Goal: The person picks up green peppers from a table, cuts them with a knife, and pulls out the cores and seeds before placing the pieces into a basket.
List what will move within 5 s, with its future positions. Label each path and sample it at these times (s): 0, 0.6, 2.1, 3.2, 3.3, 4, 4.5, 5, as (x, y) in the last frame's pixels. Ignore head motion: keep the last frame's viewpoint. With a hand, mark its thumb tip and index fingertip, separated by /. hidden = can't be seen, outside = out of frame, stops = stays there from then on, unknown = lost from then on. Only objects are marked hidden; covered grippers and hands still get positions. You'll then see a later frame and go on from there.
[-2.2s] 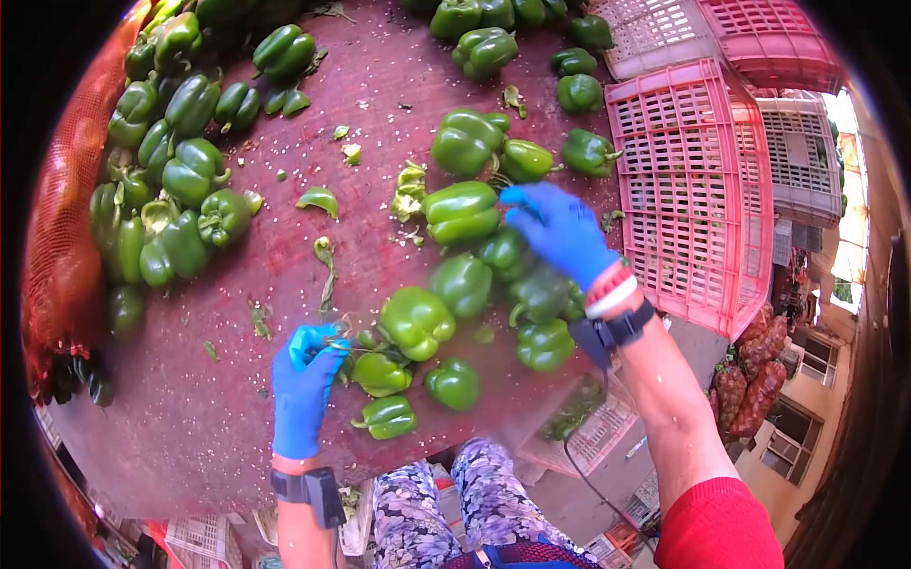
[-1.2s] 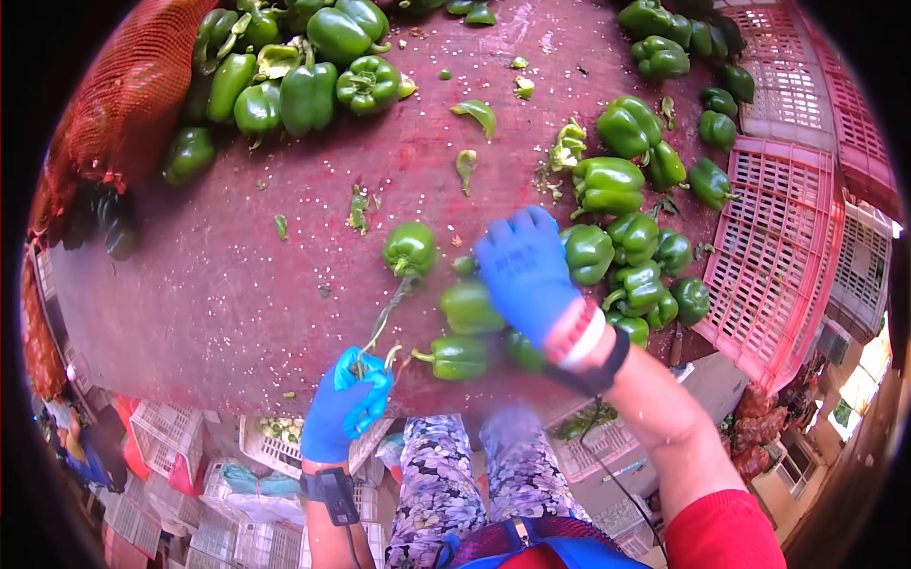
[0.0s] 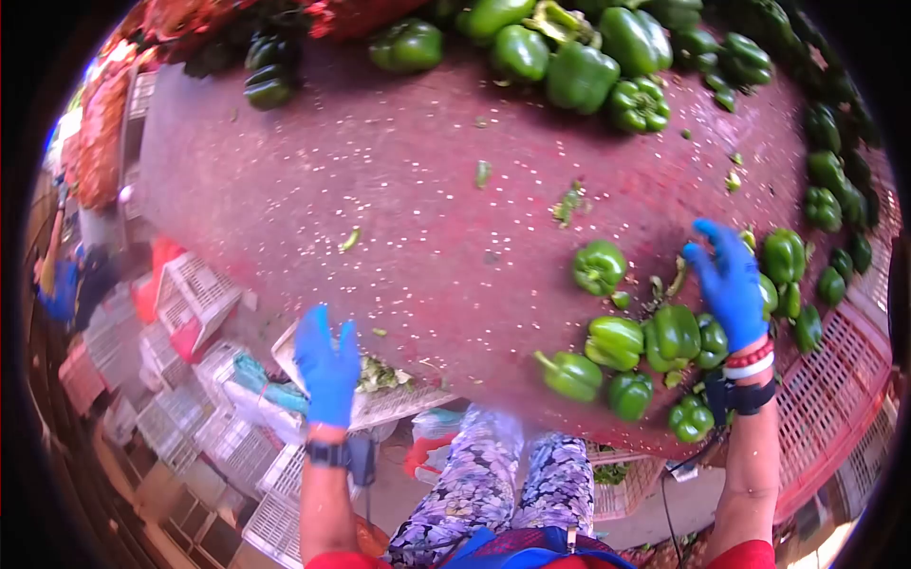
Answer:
split green pepper: hidden hidden hidden (576, 98) (579, 156) (497, 257) (489, 252) (489, 252)
left hand: (352, 327)/(323, 308) (349, 371)/(333, 366) outside (605, 129)/(571, 69) (603, 186)/(566, 116) (533, 268)/(535, 217) (547, 377)/(524, 360) (456, 426)/(469, 417)
right hand: (692, 251)/(700, 228) (704, 134)/(727, 124) (707, 134)/(732, 123) (703, 140)/(722, 125) (685, 164)/(690, 136) (705, 256)/(718, 228) (695, 301)/(708, 273) (645, 292)/(659, 271)

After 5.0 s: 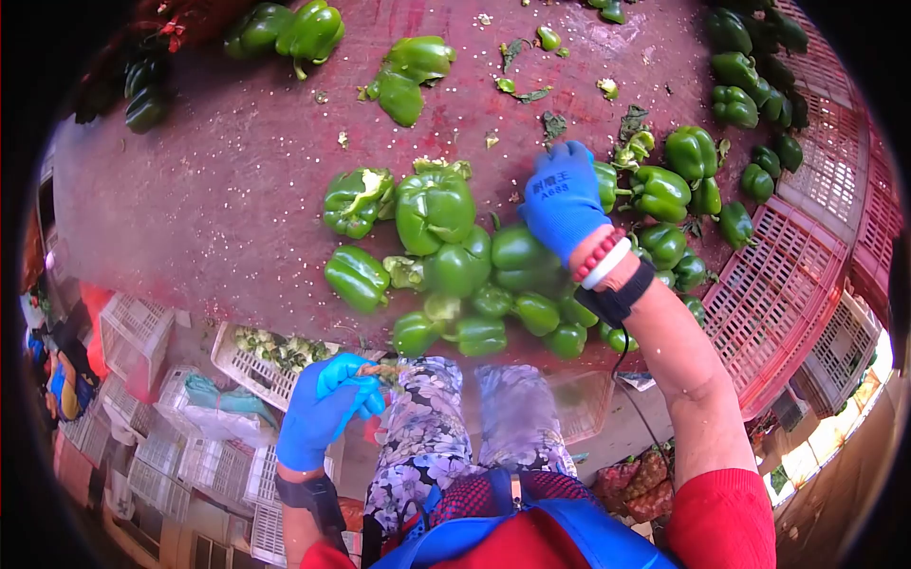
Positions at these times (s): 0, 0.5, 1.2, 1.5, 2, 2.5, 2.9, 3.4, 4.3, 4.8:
ribbed green pepper: outside outside outside outside outside (424, 38) stops
dark green pepper: hidden hidden hidden hidden hidden hidden hidden hidden outside (714, 62)
left hand: (362, 380)/(374, 368) (458, 331)/(473, 308) (248, 103)/(211, 106) (281, 77)/(235, 81) (291, 84)/(233, 77) (289, 93)/(233, 83) (288, 92)/(233, 81) (290, 89)/(233, 81) (278, 96)/(236, 85) (287, 92)/(235, 82)
right hand: (535, 207)/(547, 184) (469, 346)/(474, 321) (407, 125)/(403, 97) outside outside unknown

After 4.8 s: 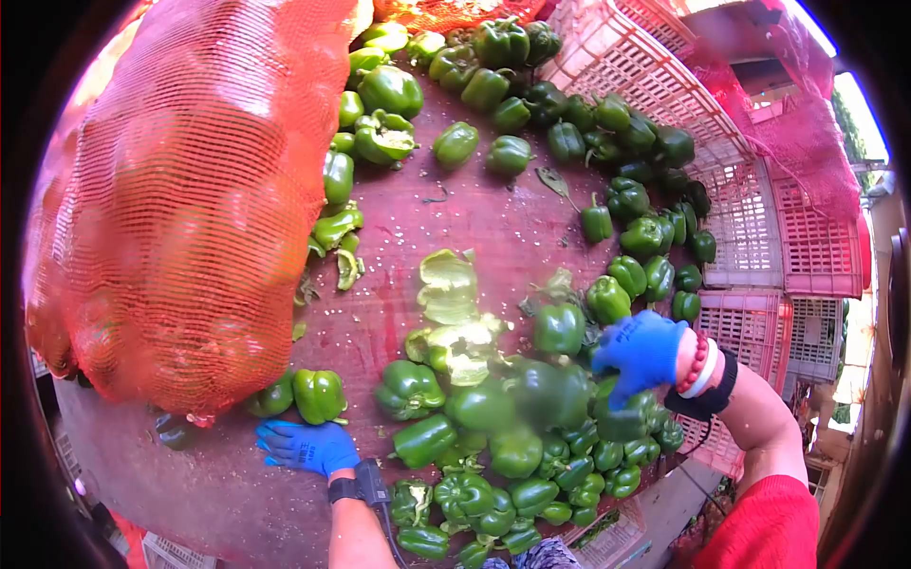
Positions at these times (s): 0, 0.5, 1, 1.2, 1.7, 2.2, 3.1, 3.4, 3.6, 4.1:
round green pepper: (270, 395) (270, 395) (270, 395) (270, 395) (270, 395) (270, 395) (274, 383) (291, 491) (298, 504) (298, 502)
light green pepper: (319, 395) (319, 395) (319, 395) (319, 395) (319, 395) (319, 395) (332, 411) (331, 498) stops
large green pepper: (390, 91) (390, 91) (390, 91) (390, 91) (375, 92) (370, 172) (403, 431) (400, 439) stops
smooth green pepper: (336, 176) (336, 176) (336, 176) (334, 201) (420, 346) (420, 346) hidden hidden hidden hidden
left hand: (308, 420)/(263, 422) (312, 420)/(261, 422) (308, 421)/(261, 422) (308, 421)/(260, 421) (311, 425)/(261, 423) (308, 423)/(264, 423) (293, 383)/(263, 380) (305, 492)/(270, 490) (313, 505)/(270, 511) (314, 504)/(269, 509)
right hand: (623, 399)/(599, 363) (321, 169)/(328, 147) (444, 438)/(436, 424) (335, 214)/(331, 172) (366, 122)/(377, 66) (371, 199)/(359, 151) (424, 475)/(385, 436) (355, 459)/(335, 406) (272, 375)/(264, 345) (326, 429)/(298, 380)

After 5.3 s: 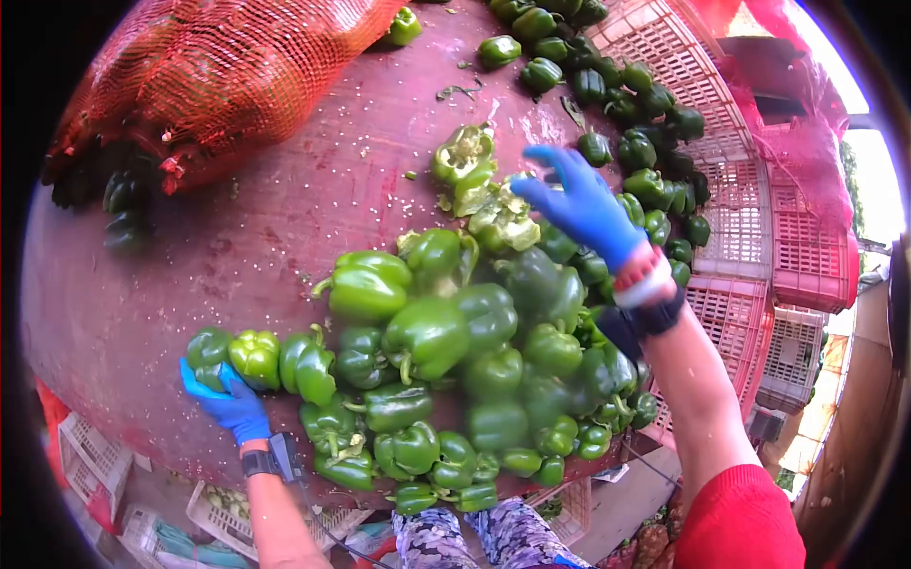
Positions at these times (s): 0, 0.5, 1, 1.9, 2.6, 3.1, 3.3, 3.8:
round green pepper: (211, 356) (205, 348) (431, 444) hidden hidden hidden hidden hidden
large broken green pepper: hidden (490, 249) (566, 352) (617, 426) hidden hidden hidden hidden
torn green pepper: hidden hidden hidden hidden (587, 489) (605, 493) (607, 510) (543, 562)
left hand: (216, 361)/(181, 359) (200, 348)/(191, 346) (426, 450)/(379, 422) (510, 423)/(486, 385) (593, 469)/(587, 474) (611, 494)/(610, 480) (602, 495)/(598, 496) (535, 565)/(546, 546)
right hand: (506, 200)/(518, 164) (492, 255)/(479, 209) (587, 373)/(574, 346) (629, 431)/(630, 397) (597, 476)/(593, 464) (614, 470)/(602, 466) (606, 495)/(602, 493) (551, 556)/(546, 554)

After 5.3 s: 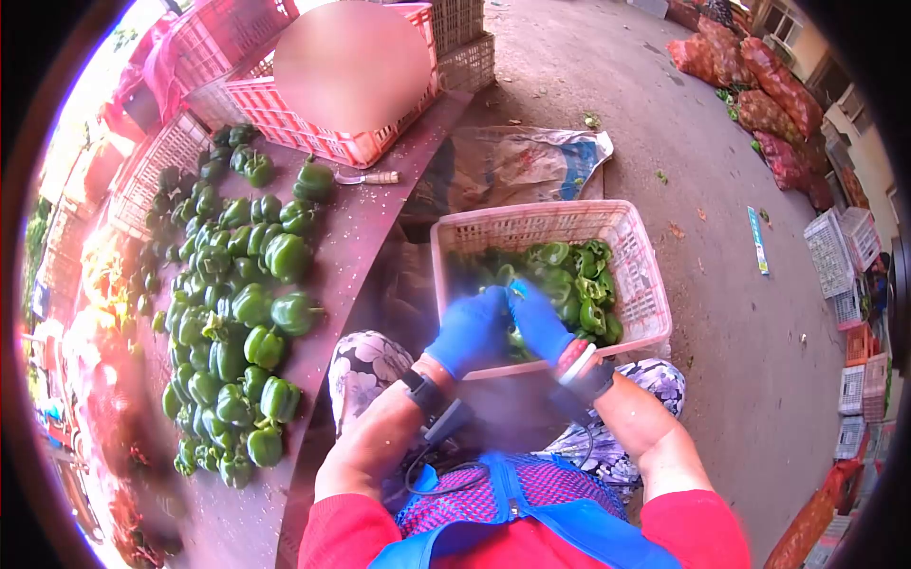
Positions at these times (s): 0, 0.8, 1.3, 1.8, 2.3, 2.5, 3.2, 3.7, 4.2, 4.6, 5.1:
torn green pepper: (505, 306) (462, 245) (483, 271) hidden hidden hidden hidden hidden hidden hidden hidden
green bell pepper: (295, 313) (295, 313) (295, 313) (295, 313) (310, 284) (446, 260) (502, 259) (524, 237) (509, 246) (504, 255) (511, 258)
left hand: (510, 318)/(498, 306) (441, 229)/(464, 224) (486, 270)/(485, 263) (293, 426)/(274, 424) (317, 286)/(299, 272) (443, 281)/(440, 213) (501, 280)/(508, 262) (534, 269)/(535, 251) (509, 252)/(514, 223) (508, 251)/(506, 249) (506, 275)/(515, 252)
right hand: (506, 292)/(504, 296) (522, 276)/(529, 268) (496, 273)/(489, 277) (518, 304)/(531, 296) (474, 288)/(474, 278) (465, 260)/(455, 238) (507, 265)/(511, 223) (543, 213)/(541, 205) (525, 250)/(533, 239) (502, 278)/(518, 264) (533, 240)/(534, 245)

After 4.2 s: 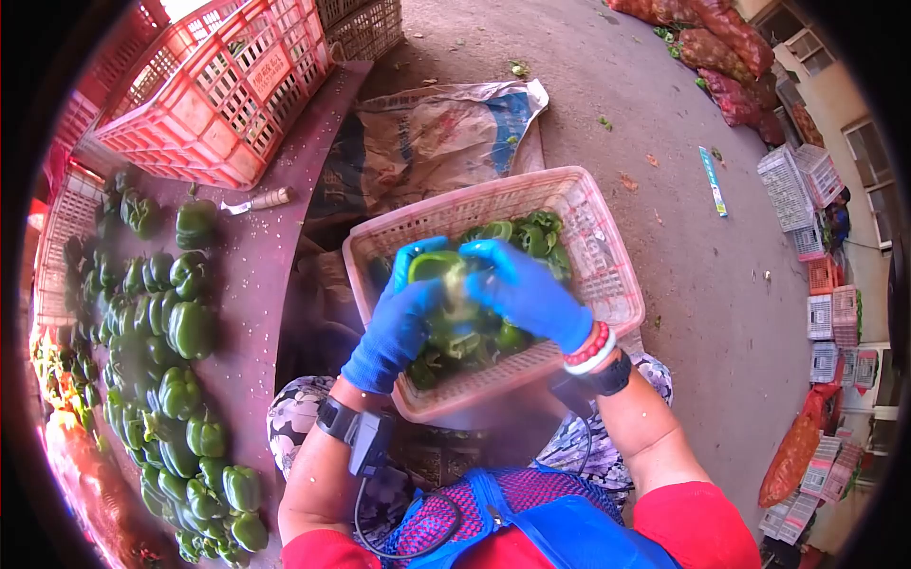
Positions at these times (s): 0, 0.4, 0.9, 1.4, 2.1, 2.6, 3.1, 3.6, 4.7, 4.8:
green bell pepper: (242, 488) (242, 488) (242, 488) (242, 488) (236, 484) (317, 378) (439, 320) (425, 344) (443, 298) (440, 291)
left hand: (445, 293)/(445, 247) (443, 276)/(438, 271) (445, 311)/(452, 279) (470, 295)/(460, 237) (245, 492)/(218, 496) (329, 408)/(290, 356) (444, 351)/(435, 290) (418, 348)/(423, 314) (439, 332)/(440, 282) (425, 312)/(431, 269)
right hand: (465, 285)/(473, 258) (441, 310)/(458, 287) (474, 263)/(476, 266) (494, 256)/(495, 282) (430, 319)/(426, 327) (397, 433)/(362, 329) (439, 364)/(433, 302) (422, 363)/(399, 322) (436, 322)/(442, 273) (428, 323)/(442, 266)

